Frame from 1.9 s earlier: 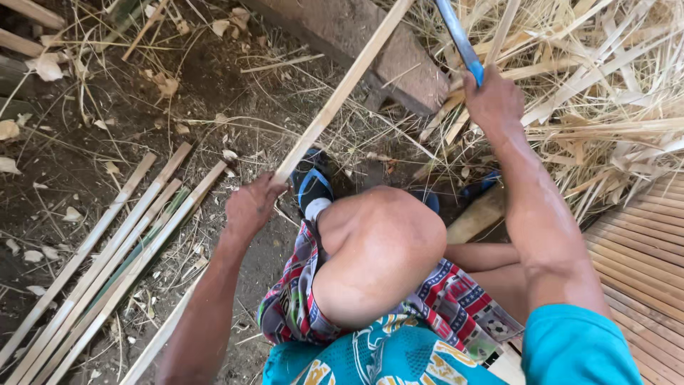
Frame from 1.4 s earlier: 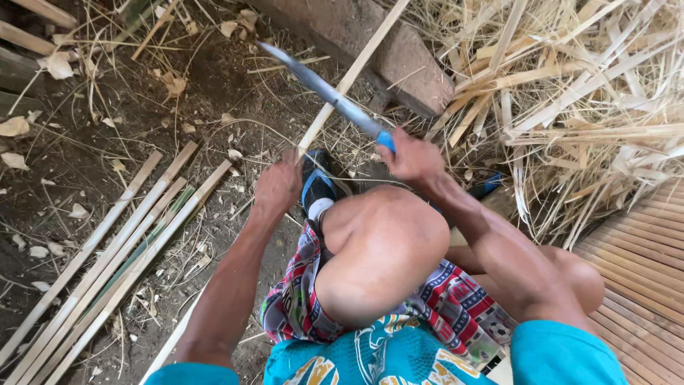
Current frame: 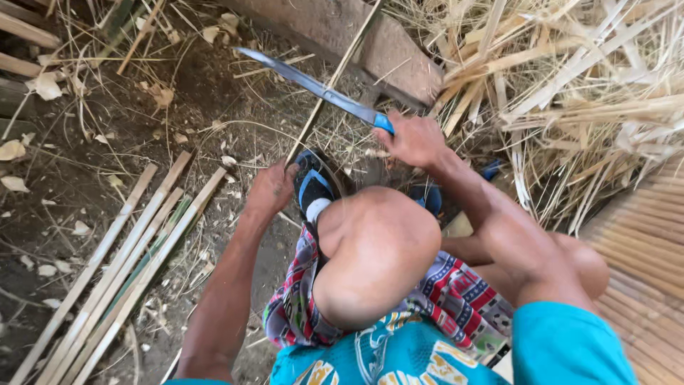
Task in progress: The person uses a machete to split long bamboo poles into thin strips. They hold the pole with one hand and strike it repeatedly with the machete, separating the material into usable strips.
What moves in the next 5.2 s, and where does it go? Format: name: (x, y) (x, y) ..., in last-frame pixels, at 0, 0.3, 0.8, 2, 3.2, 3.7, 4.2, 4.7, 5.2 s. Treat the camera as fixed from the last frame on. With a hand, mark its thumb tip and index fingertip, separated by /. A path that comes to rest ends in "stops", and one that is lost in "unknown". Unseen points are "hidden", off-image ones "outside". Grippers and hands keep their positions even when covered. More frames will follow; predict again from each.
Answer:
machete with blue handle: (321, 91) (390, 48) (349, 66) (348, 60) (326, 106) (339, 110) (313, 142) (423, 39) (412, 53)
long bamboo strip with green back: (286, 166) (281, 178) (325, 103) (283, 166) (293, 167) (290, 179) (290, 167) (277, 178) (326, 102)
left hand: (294, 166)/(288, 170) (292, 181)/(284, 184) (330, 111)/(329, 111) (288, 176)/(287, 168) (299, 170)/(299, 173) (289, 185)/(287, 186) (294, 170)/(288, 167) (285, 179)/(274, 171) (331, 109)/(325, 97)
right hand: (371, 140)/(390, 132) (408, 105)/(426, 96) (395, 122)/(412, 120) (385, 128)/(401, 118) (381, 149)/(399, 140) (397, 140)/(415, 131) (382, 151)/(400, 143) (438, 96)/(453, 98) (425, 103)/(441, 108)

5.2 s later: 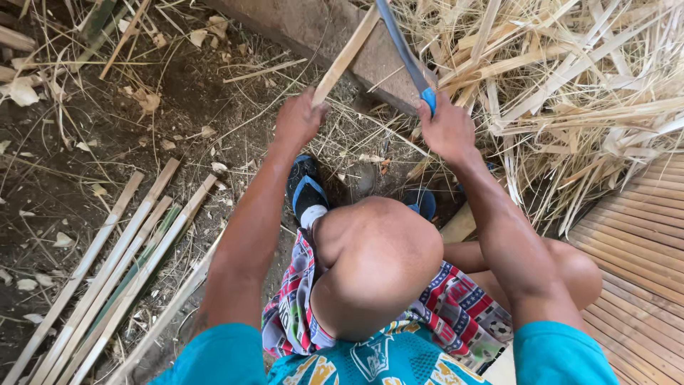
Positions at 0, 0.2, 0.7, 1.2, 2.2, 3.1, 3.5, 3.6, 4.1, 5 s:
machete with blue handle: (404, 51) (319, 109) (321, 99) (363, 45) (515, 31) (424, 39) (421, 45) (373, 53) (386, 46) (340, 82)
long bamboo strip with green back: (317, 101) (270, 175) (282, 176) (282, 171) (260, 185) (288, 155) (291, 160) (324, 100) (271, 179) (285, 169)
left hand: (322, 107)/(316, 95) (292, 141)/(291, 132) (285, 182)/(278, 179) (289, 181)/(277, 166) (261, 191)/(254, 190) (296, 153)/(289, 156) (341, 89)/(345, 85) (325, 108)/(325, 106) (268, 186)/(263, 194) (291, 173)/(287, 169)
right hand: (418, 103)/(434, 107) (376, 145)/(394, 138) (374, 144)/(394, 134) (404, 110)/(423, 107) (497, 76)/(501, 81) (442, 81)/(461, 88) (435, 89)/(448, 92) (405, 112)/(422, 109) (407, 101)/(425, 100) (382, 143)/(400, 139)

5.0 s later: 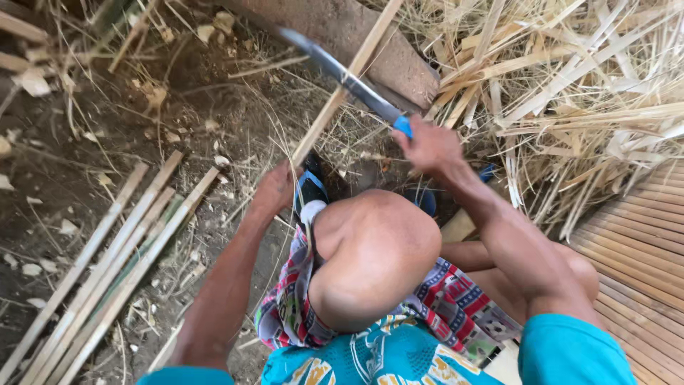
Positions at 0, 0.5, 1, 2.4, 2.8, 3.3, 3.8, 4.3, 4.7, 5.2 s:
machete with blue handle: (348, 80) (336, 93) (458, 41) (475, 34) (311, 147) (445, 28) (410, 33) (424, 38) (403, 44) (322, 128)
long bamboo strip with green back: (292, 166) (290, 166) (284, 180) (282, 184) (295, 164) (278, 179) (279, 171) (351, 75) (301, 159) (309, 148)
left hand: (298, 170)/(293, 167) (289, 173)/(286, 170) (278, 193)/(276, 182) (284, 186)/(279, 186) (295, 169)/(286, 164) (280, 189)/(272, 182) (286, 175)/(278, 174) (350, 85)/(347, 85) (304, 158)/(302, 167) (310, 154)/(309, 151)
right hand: (389, 142)/(407, 138) (392, 144)/(410, 135) (449, 102)/(460, 102) (466, 75)/(482, 82) (373, 158)/(393, 148) (451, 89)/(465, 90) (428, 111)/(444, 105) (437, 91)/(453, 92) (428, 101)/(444, 94) (389, 139)/(407, 131)

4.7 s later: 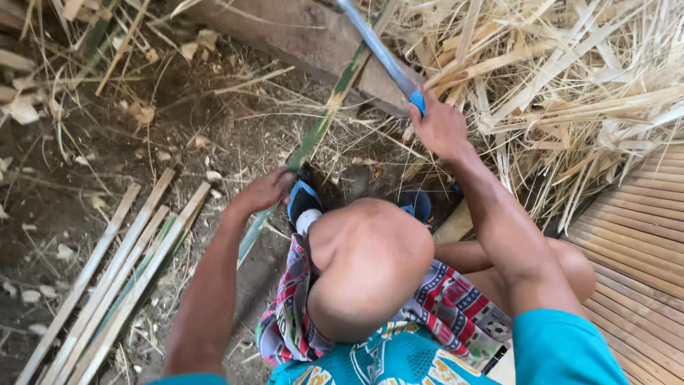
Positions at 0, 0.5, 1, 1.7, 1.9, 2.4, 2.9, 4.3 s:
machete with blue handle: (381, 51) (308, 139) (311, 158) (360, 48) (324, 136) (331, 94) (410, 46) (440, 43)
long bamboo strip with green back: (291, 171) (298, 159) (284, 178) (277, 177) (277, 179) (282, 183) (339, 101) (299, 169)
left hand: (294, 170)/(292, 178) (300, 165)/(299, 163) (284, 184)/(279, 186) (278, 187)/(277, 188) (276, 190)/(274, 188) (280, 198)/(274, 182) (339, 114)/(328, 94) (304, 169)/(298, 169)
right hand: (410, 105)/(426, 97) (375, 146)/(393, 136) (382, 148)/(401, 140) (400, 106)/(420, 102) (389, 141)/(409, 127) (387, 139)/(407, 131) (422, 97)/(439, 102) (454, 84)/(470, 85)

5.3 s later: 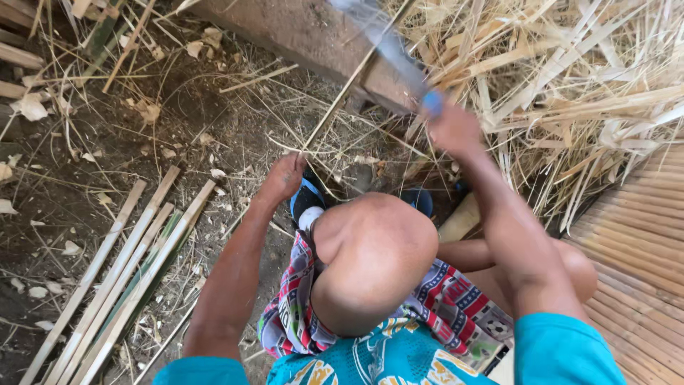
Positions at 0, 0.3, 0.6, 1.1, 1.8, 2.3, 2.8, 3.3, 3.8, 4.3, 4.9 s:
machete with blue handle: (389, 49) (428, 40) (419, 29) (371, 42) (444, 29) (412, 37) (330, 122) (332, 111) (397, 47) (482, 10) (405, 28)
long bamboo strip with green back: (298, 158) (294, 166) (303, 157) (276, 182) (287, 184) (284, 188) (302, 148) (279, 174) (296, 156) (280, 175) (282, 170)
left hand: (304, 156)/(301, 162) (297, 169)/(288, 162) (314, 164)/(303, 157) (290, 185)/(274, 173) (287, 188)/(289, 190) (286, 187)/(285, 193) (309, 149)/(308, 159) (280, 179)/(276, 178) (301, 160)/(291, 144) (288, 181)/(279, 181) (288, 170)/(288, 173)
right hand: (425, 106)/(436, 101) (442, 85)/(459, 90) (434, 85)/(451, 88) (400, 101)/(416, 97) (439, 83)/(453, 86) (434, 88)/(455, 87) (406, 121)/(421, 114) (395, 135)/(419, 127) (416, 108)/(432, 114) (470, 50)/(484, 60) (414, 78)/(433, 80)

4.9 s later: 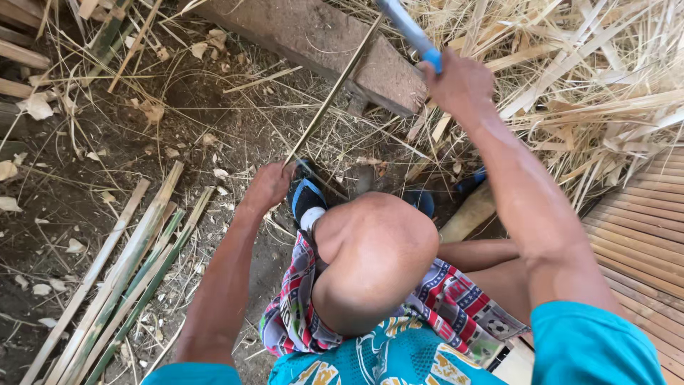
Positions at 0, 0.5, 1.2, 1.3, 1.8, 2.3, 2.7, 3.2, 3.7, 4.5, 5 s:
machete with blue handle: (408, 28) (420, 30) (411, 27) (401, 26) (392, 16) (286, 74) (272, 98) (259, 87) (302, 53) outside outside
long bamboo strip with green back: (283, 168) (270, 179) (266, 177) (259, 183) (245, 197) (202, 243) (180, 292) (171, 308) (171, 308) (171, 308) hidden
left hand: (289, 168)/(289, 171) (280, 174)/(275, 170) (262, 118)/(260, 112) (237, 90)/(230, 73) (307, 136)/(292, 124) (234, 197)/(227, 196) (237, 216)/(226, 205) (204, 232)/(189, 220) (261, 139)/(262, 134) outside outside
right hand: (417, 78)/(435, 80) (427, 83)/(442, 87) (429, 81)/(448, 82) (424, 86)/(442, 81) (418, 81)/(433, 72) (353, 121)/(356, 106) (338, 125)/(346, 111) (332, 129)/(342, 113) (353, 116)/(371, 104) outside outside

